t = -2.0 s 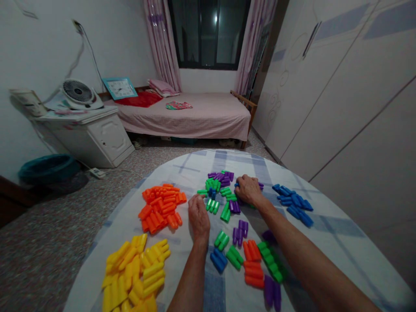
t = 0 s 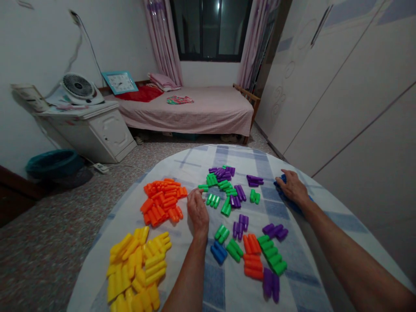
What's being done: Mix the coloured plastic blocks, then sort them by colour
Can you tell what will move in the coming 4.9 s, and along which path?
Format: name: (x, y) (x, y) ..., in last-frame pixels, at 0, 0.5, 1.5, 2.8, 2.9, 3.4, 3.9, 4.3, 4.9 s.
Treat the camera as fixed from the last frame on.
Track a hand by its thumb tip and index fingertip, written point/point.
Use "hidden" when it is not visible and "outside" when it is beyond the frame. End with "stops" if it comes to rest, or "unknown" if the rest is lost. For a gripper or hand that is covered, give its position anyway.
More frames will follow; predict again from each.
blue block: (218, 252) (218, 252) (252, 210) hidden hidden hidden hidden hidden hidden
bunch of purple blocks: (222, 173) (222, 173) (222, 173) (222, 173) (222, 173) (222, 173) (212, 187) stops
purple block: (255, 181) (255, 181) (255, 181) (255, 181) (255, 181) (255, 181) (255, 181) (248, 182) (243, 181)
right hand: (277, 177)/(281, 171) (268, 188)/(267, 181) (255, 217)/(249, 202) (227, 195)/(222, 188) (230, 190)/(226, 188) (230, 171)/(232, 162) (217, 185)/(215, 179) (244, 184)/(243, 178) (240, 181)/(238, 179)

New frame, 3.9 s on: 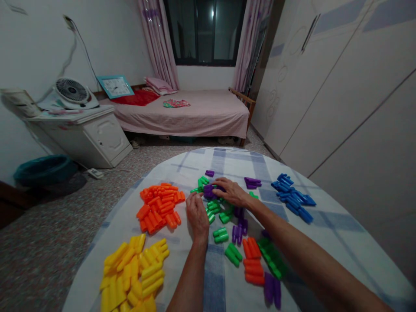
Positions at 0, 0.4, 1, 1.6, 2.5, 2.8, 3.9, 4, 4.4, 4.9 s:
purple block: (253, 183) (245, 185) (241, 183) (233, 175) (252, 174) stops
bunch of purple blocks: (239, 211) (239, 211) (239, 211) (239, 211) (235, 200) (237, 202) (238, 167) (238, 168) (242, 175) (242, 175)
right hand: (215, 188)/(213, 182) (243, 186)/(241, 180) (238, 183)/(236, 181) (235, 179)/(233, 174) (235, 213)/(229, 187) (239, 214)/(227, 193) (237, 171)/(234, 164) (235, 174)/(231, 168) (256, 186)/(252, 181) (266, 233)/(259, 224)

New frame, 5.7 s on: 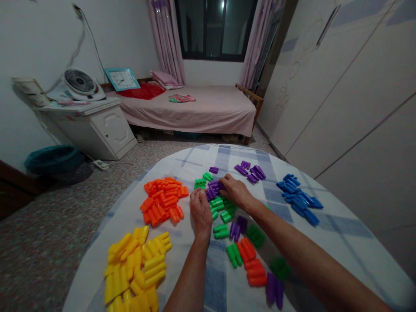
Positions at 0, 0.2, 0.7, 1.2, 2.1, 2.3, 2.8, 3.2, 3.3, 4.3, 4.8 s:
bunch of purple blocks: (215, 188) (216, 188) (249, 167) (241, 165) hidden hidden hidden hidden hidden hidden hidden
pair of purple blocks: (222, 185) (223, 184) (251, 175) hidden hidden hidden hidden hidden hidden hidden hidden
small purple block: (214, 170) (214, 170) (214, 170) (214, 170) (212, 182) (212, 185) (226, 170) (233, 170) (235, 170) hidden hidden
pair of purple blocks: (239, 228) (239, 228) (239, 228) (239, 228) (239, 228) (239, 228) (239, 228) (239, 228) (239, 228) (234, 229) (246, 185)
left hand: (201, 192)/(208, 191) (201, 192)/(208, 191) (201, 192)/(208, 191) (201, 192)/(209, 191) (200, 192)/(203, 189) (200, 192)/(204, 189) (200, 191)/(205, 190) (195, 192)/(194, 188) (195, 192)/(193, 188) (197, 192)/(201, 188) (198, 192)/(203, 189)
right hand: (222, 191)/(219, 184) (224, 190)/(222, 184) (248, 166)/(248, 163) (239, 167)/(239, 162) (213, 183)/(210, 180) (214, 186)/(210, 183) (226, 174)/(224, 170) (225, 176)/(224, 173) (218, 182)/(218, 178) (242, 232)/(228, 226) (248, 190)/(241, 182)

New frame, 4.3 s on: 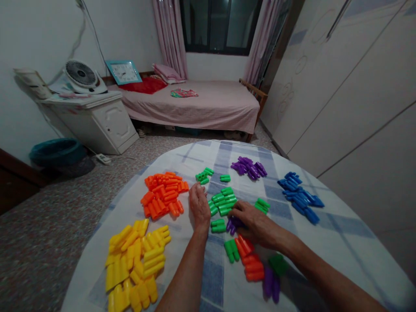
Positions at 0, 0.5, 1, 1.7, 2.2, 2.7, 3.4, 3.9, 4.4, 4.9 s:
pair of purple blocks: (233, 224) (246, 181) stops
orange block: (243, 246) (243, 246) (243, 246) (243, 246) (243, 246) (245, 248) (248, 250) (205, 250) (147, 250) (119, 248)
orange block: (254, 268) (254, 268) (254, 268) (254, 268) (254, 268) (260, 267) (263, 256) (273, 263) (143, 267) (119, 264)
left hand: (197, 187)/(201, 183) (198, 187)/(203, 184) (199, 187)/(204, 185) (208, 188)/(213, 189) (252, 225)/(255, 219) (262, 274)/(261, 255) (258, 265)/(254, 241) (271, 268)/(268, 262) (155, 252)/(150, 241) (102, 257)/(111, 240)
right hand: (241, 228)/(227, 221) (249, 187)/(242, 178) (254, 181)/(252, 169) (282, 210)/(274, 206) (281, 212)/(272, 207) stops

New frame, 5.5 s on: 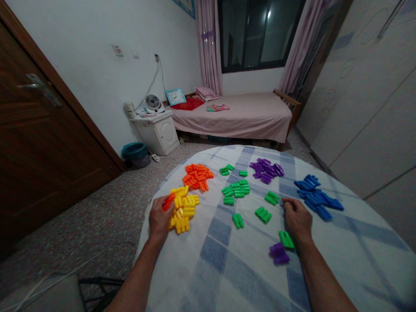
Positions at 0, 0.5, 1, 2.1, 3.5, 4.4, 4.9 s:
purple block: (280, 254) (280, 254) (280, 254) (282, 257) (256, 180) stops
orange block: (168, 201) (169, 198) (171, 187) hidden hidden hidden hidden
orange block: (166, 206) (165, 202) (165, 192) hidden hidden hidden hidden
green block: (287, 240) (287, 240) (287, 240) (287, 240) (287, 240) (287, 240) (276, 228)
green block: (272, 198) (272, 198) (272, 198) (272, 198) (272, 198) (255, 203) (256, 203)
left hand: (173, 202)/(171, 196) (170, 200)/(170, 196) (172, 189)/(171, 185) (281, 266)/(282, 250) (234, 191)/(234, 186) (235, 195)/(237, 190) (235, 195)/(237, 191)
right hand: (287, 204)/(283, 200) (287, 204)/(282, 200) (287, 203)/(282, 200) (287, 203)/(281, 200) (286, 202)/(281, 199) (268, 205)/(264, 199) (278, 238)/(274, 213)

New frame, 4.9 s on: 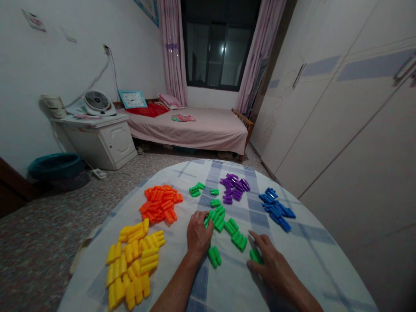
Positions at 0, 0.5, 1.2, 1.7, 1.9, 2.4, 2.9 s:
purple block: (228, 198) (228, 198) (235, 193) (239, 197) stops
green block: (214, 257) (214, 257) (214, 257) (214, 257) (212, 228) hidden hidden
green block: (239, 240) (225, 227) (219, 222) (219, 222) (209, 215) (204, 201) hidden
green block: (255, 256) (230, 232) (232, 232) (226, 229) (217, 206) (212, 189) hidden
green block: (231, 227) (221, 215) (219, 211) (219, 211) hidden hidden hidden
cluster of green blocks: (216, 217) (215, 216) (211, 213) (208, 217) (204, 213) (199, 200) (201, 198)
left hand: (210, 221)/(212, 215) (209, 214)/(210, 210) (207, 213)/(207, 208) (193, 209)/(196, 203) (190, 209)/(193, 204) (189, 207)/(187, 200) (184, 209)/(184, 202)
right hand: (256, 266)/(249, 235) (225, 235)/(222, 215) (234, 197)/(233, 192) (210, 271)/(218, 229) (206, 232)/(214, 205) (202, 206)/(209, 190) (196, 216)/(193, 206)

